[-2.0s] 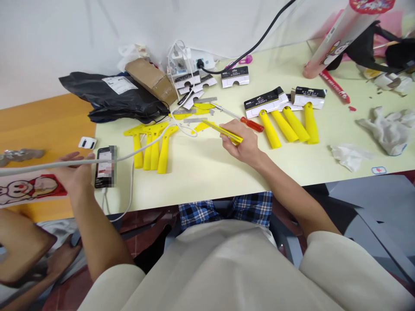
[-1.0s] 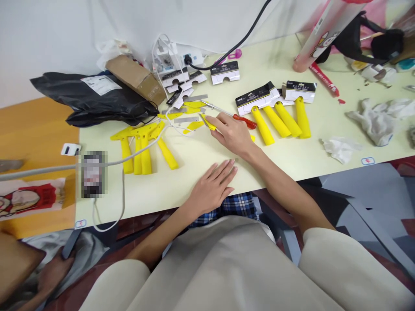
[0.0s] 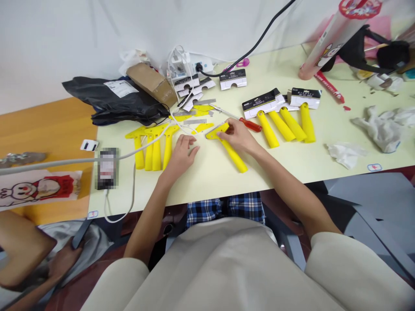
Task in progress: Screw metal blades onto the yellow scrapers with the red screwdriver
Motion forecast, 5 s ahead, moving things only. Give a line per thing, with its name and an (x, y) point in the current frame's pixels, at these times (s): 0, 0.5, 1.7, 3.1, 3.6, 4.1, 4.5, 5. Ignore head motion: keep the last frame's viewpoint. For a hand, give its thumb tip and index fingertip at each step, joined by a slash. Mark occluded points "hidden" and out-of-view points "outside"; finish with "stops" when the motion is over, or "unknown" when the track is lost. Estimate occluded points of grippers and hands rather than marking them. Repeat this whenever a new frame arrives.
yellow scraper with metal blade: (228, 147) (231, 147) (228, 151) (227, 145) (235, 131) (247, 103) (222, 118) (219, 136)
left hand: (197, 147)/(196, 142) (193, 137)/(192, 136) (221, 132)/(214, 129) (213, 125)/(213, 123) (237, 129)/(240, 112) (259, 112)/(256, 82) (227, 111)/(220, 94) (224, 129)/(218, 125)
right hand: (217, 135)/(224, 131) (221, 136)/(222, 125) (212, 141)/(215, 126) (214, 133)/(216, 130) (235, 110)/(236, 112) unknown

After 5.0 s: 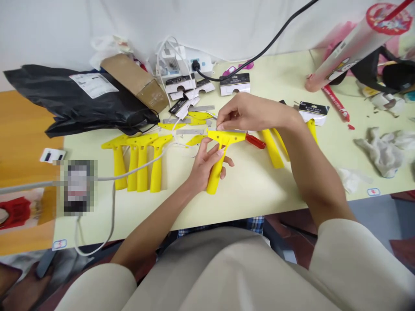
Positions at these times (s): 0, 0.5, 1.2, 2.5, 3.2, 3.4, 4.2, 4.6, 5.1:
yellow scraper with metal blade: (219, 158) (221, 162) (220, 163) (133, 131) (136, 136) (153, 138) (189, 154) (206, 163) (201, 165)
left hand: (225, 151)/(218, 142) (225, 152)/(217, 146) (224, 152)/(216, 145) (119, 118)/(114, 108) (124, 119)/(121, 114) (141, 123)/(141, 116) (190, 142)/(181, 136) (212, 150)/(204, 146) (209, 149)/(200, 147)
right hand: (217, 127)/(227, 128) (221, 135)/(225, 139) (221, 129)/(228, 136) (186, 136)/(183, 138) (181, 133)/(178, 135) (193, 133)/(191, 136) (202, 105)/(202, 108) (208, 131)/(206, 139) (201, 139)/(202, 146)

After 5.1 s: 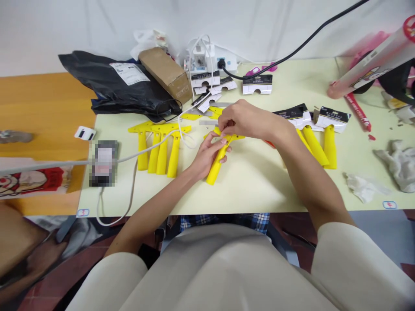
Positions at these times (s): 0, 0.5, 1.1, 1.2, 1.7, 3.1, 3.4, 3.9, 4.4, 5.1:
left hand: (230, 141)/(220, 139) (230, 142)/(222, 140) (230, 141)/(219, 140) (230, 141)/(220, 140) (231, 142)/(219, 140) (233, 146)/(224, 142) (227, 140)/(218, 138) (222, 138)/(215, 134) stops
right hand: (223, 131)/(222, 138) (231, 124)/(231, 132) (227, 128)/(228, 127) (228, 129)/(229, 129) (231, 131)/(228, 134) (232, 136)/(234, 127) (239, 117)/(235, 122) (240, 124)/(237, 131) (235, 127)/(233, 133) (234, 133)/(234, 127)

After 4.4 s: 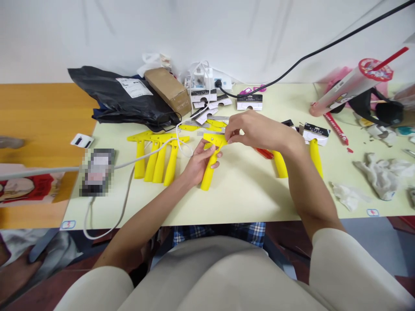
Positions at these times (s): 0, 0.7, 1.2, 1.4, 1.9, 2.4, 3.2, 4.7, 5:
yellow scraper with metal blade: (212, 159) (213, 160) (212, 158) (211, 157) (211, 158) (216, 165) stops
red screwdriver: (259, 150) (259, 150) (257, 147) (253, 146) (252, 120) (287, 108) (278, 123) (280, 120) (273, 122)
left hand: (218, 148)/(211, 144) (220, 150)/(212, 145) (217, 147)/(209, 143) (216, 146)/(208, 143) (217, 146)/(209, 143) (227, 153)/(220, 150) stops
right hand: (230, 138)/(228, 144) (230, 144)/(230, 139) (252, 145)/(259, 139) (254, 149)/(254, 142) (256, 126)/(260, 124) (278, 111)/(283, 100) (270, 130)/(277, 114) (262, 125)/(268, 105) (260, 130)/(266, 112)

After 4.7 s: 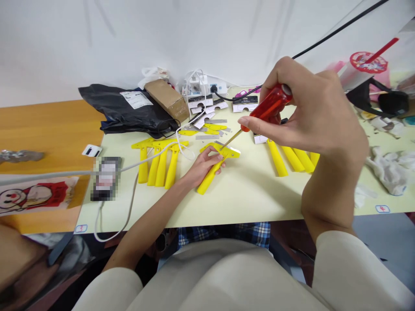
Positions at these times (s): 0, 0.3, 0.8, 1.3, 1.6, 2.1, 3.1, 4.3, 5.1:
red screwdriver: (251, 121) (248, 124) (233, 129) (222, 129) (211, 128) (226, 126) (220, 125) (218, 126) (214, 125)
right hand: (244, 127)/(248, 108) (244, 131)/(247, 114) (230, 139)/(217, 125) (226, 135)/(201, 110) (209, 126)/(195, 109) (225, 124)/(201, 92) (220, 123)/(193, 88) (223, 122)/(189, 91) (219, 122)/(189, 95)

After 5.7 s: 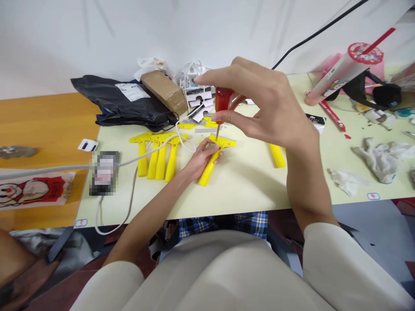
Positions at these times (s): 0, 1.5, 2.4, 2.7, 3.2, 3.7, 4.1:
red screwdriver: (221, 107) (226, 109) (245, 114) (240, 113) (232, 106) stops
right hand: (216, 119)/(194, 86) (211, 120)/(216, 105) (228, 120)/(243, 119) (217, 121)/(230, 116) (223, 120)/(224, 101) (230, 127)/(228, 103) (228, 120)/(231, 99)

